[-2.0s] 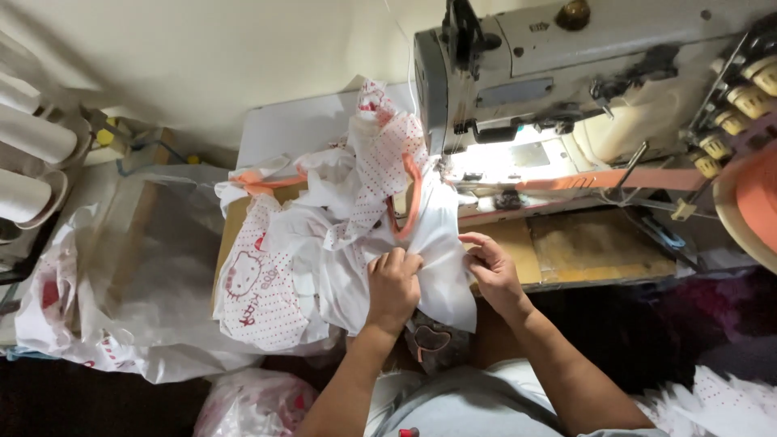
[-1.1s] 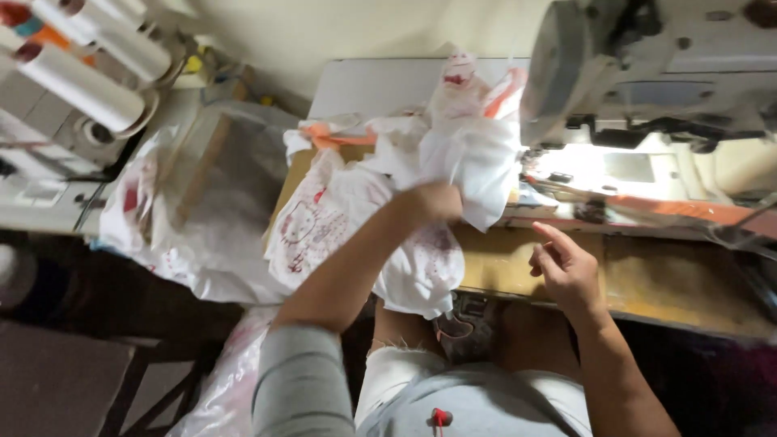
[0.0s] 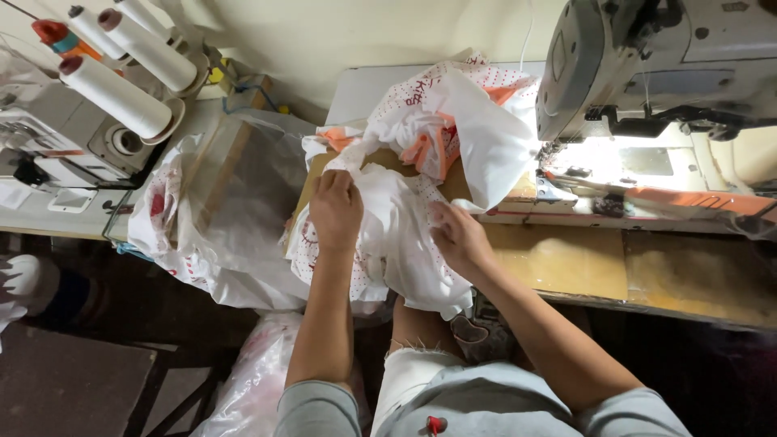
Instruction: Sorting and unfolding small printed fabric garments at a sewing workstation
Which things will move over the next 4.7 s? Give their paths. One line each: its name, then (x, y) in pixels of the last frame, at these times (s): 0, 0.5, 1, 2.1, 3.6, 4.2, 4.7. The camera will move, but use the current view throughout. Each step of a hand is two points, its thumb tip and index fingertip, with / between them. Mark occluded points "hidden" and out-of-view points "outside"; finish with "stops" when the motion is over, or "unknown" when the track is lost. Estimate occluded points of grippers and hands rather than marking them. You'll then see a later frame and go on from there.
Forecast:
white dotted garment with red cartoon print: (398, 237) (386, 247) (442, 227) (483, 229) (544, 247) (516, 220) (504, 181)
left hand: (345, 186)/(352, 189) (288, 225)/(288, 219) (504, 158)/(507, 152) (534, 190)/(542, 158) (499, 285)/(509, 280) (480, 210)/(492, 204) (510, 186)/(520, 172)
right hand: (435, 231)/(432, 204) (441, 207)/(435, 176) (517, 275)/(498, 261) (557, 264)/(546, 258) (675, 253)/(658, 254) (541, 228)/(533, 237) (540, 233)/(535, 231)

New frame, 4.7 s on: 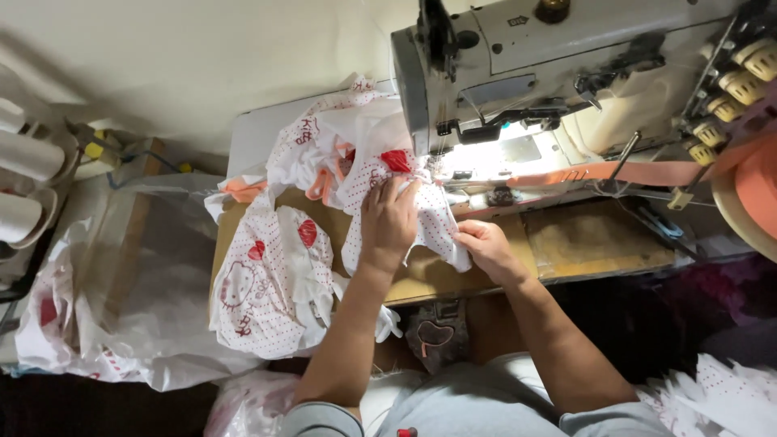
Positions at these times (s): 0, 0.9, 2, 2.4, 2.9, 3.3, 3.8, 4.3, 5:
white dotted garment with red cartoon print: (395, 200) (397, 199) (389, 150) (376, 146) (464, 245) (363, 257) (399, 243) (399, 244) (415, 226)
left hand: (410, 199)/(416, 183) (430, 228)/(439, 224) (396, 165)/(407, 145) (364, 187)/(365, 163) (406, 304)/(414, 292) (401, 284)/(406, 281) (444, 229)/(439, 214) (417, 197)/(417, 185) (437, 253)/(438, 219)
right hand: (452, 234)/(447, 233) (455, 219)/(440, 225) (445, 209)/(439, 197) (457, 227)/(446, 210) (554, 241)/(548, 235) (393, 237)/(388, 232) (411, 265)/(421, 269) (467, 253)/(465, 256) (489, 254)/(487, 258)

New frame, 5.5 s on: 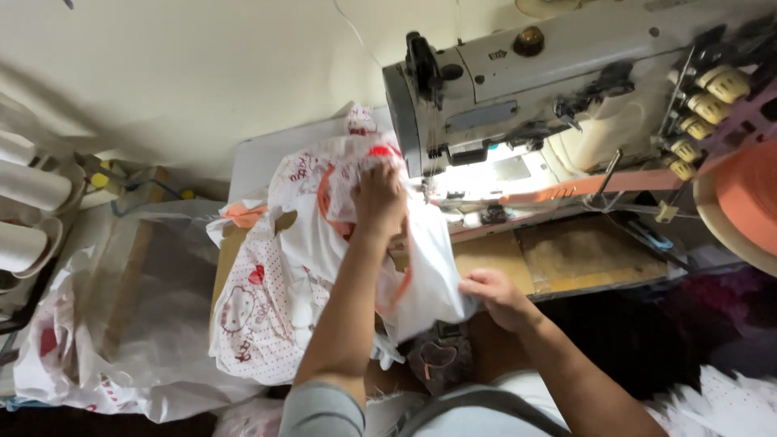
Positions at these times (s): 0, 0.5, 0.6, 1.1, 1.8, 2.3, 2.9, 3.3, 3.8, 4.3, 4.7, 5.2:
white dotted garment with red cartoon print: (407, 237) (401, 231) (396, 220) (353, 177) (326, 172) stops
white dotted garment with red heart print: (261, 303) (261, 303) (261, 303) (261, 303) (271, 307) (274, 300) (283, 305) (286, 314) (315, 297) (383, 245) (393, 250) (373, 334)
left hand: (399, 188)/(400, 170) (406, 296)/(408, 300) (395, 277)/(399, 278) (378, 222)/(375, 211) (277, 281)/(265, 273) (233, 266)/(233, 260) (352, 338)/(355, 315) (222, 300)/(221, 296) (292, 201)/(297, 190) (386, 220)/(392, 218) (402, 216)/(415, 207) (300, 366)/(302, 364)
right hand: (461, 281)/(458, 286) (466, 268)/(460, 239) (461, 256)/(456, 232) (454, 241)/(448, 222) (460, 280)/(449, 269) (324, 311)/(318, 295) (365, 275)/(356, 270) (341, 291)/(336, 278) (404, 311)/(396, 299) (441, 280)/(443, 285) (445, 290)/(444, 291) (429, 318)/(429, 324)

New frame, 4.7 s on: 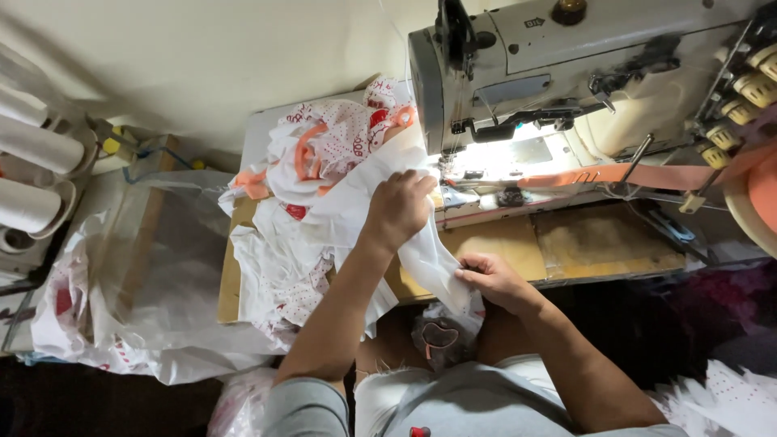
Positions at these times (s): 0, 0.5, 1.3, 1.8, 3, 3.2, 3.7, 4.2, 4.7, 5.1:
white dotted garment with red heart print: (407, 231) (388, 315) (406, 228) (410, 225) (474, 259) (471, 250) (422, 240) (401, 187) (391, 154) (386, 141)
left hand: (416, 198)/(430, 189) (311, 340)/(314, 338) (438, 214)/(441, 193) (437, 210)/(431, 202) (440, 298)/(454, 298) (437, 305)/(457, 290) (404, 230)/(405, 220) (437, 207)/(434, 204) (414, 166)/(417, 146) (383, 183)/(389, 172)
right hand: (455, 274)/(454, 275) (440, 300)/(440, 306) (469, 273)/(471, 281) (464, 252)/(462, 261) (581, 255)/(582, 260) (497, 223)/(495, 224) (464, 243)/(459, 253) (464, 242)/(462, 233) (452, 215)/(445, 204) (457, 231)/(448, 217)

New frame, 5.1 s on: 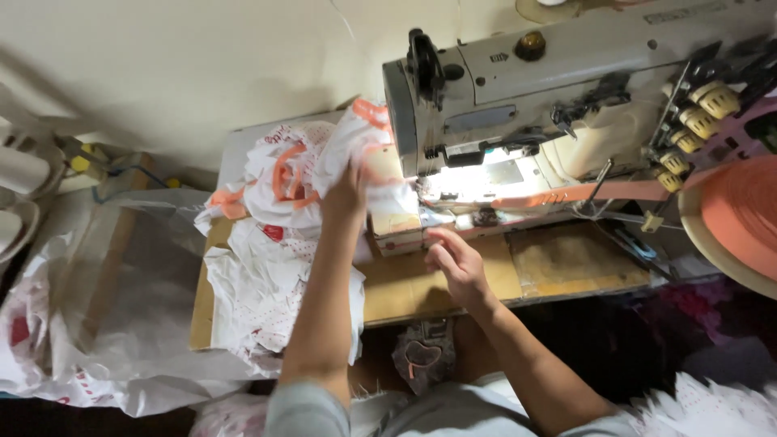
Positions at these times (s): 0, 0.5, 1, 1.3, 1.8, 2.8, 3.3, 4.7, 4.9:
white dotted garment with red heart print: (364, 158) (441, 264) (331, 280) (343, 273) (389, 257) (403, 253) (389, 242) (346, 175) (342, 172)
left hand: (363, 199)/(369, 188) (371, 277)/(368, 271) (353, 308)/(367, 277) (354, 286)/(350, 284) (418, 234)/(422, 225) (418, 244)/(416, 228) (394, 188)/(389, 161) (353, 223)/(358, 219) (301, 216)/(304, 205)
right hand: (436, 245)/(426, 232) (515, 274)/(504, 270) (356, 276)/(348, 271) (379, 314)/(381, 300) (453, 277)/(449, 281) (460, 292)/(459, 300) (437, 264)/(434, 267) (448, 283)/(435, 258) (450, 282)/(438, 262)

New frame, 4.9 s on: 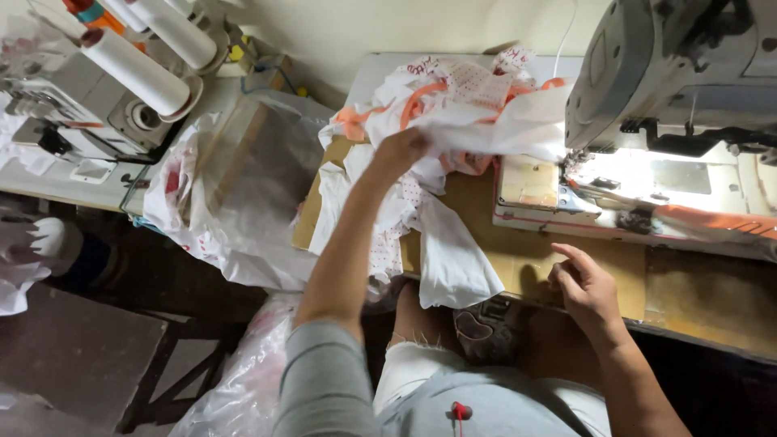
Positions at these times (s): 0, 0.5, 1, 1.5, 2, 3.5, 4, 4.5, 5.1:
white dotted garment with red lettering: (364, 212) (375, 213) (308, 294) (426, 235) (409, 254) (481, 231) (522, 198) (541, 217) (548, 254)
left hand: (419, 154)/(424, 143) (368, 211)/(372, 193) (302, 262)/(305, 259) (381, 142)/(388, 140) (338, 214)/(344, 207) (567, 201)/(569, 174) (473, 202)/(476, 195) (526, 235)/(530, 223) (530, 282)/(539, 275)
right hand: (555, 272)/(551, 247) (444, 236)/(443, 207) (397, 241)/(381, 223) (533, 264)/(523, 236) (487, 324)/(474, 303) (580, 281)/(578, 285) (564, 258)/(562, 267) (557, 238)/(567, 223) (605, 309)/(582, 308)

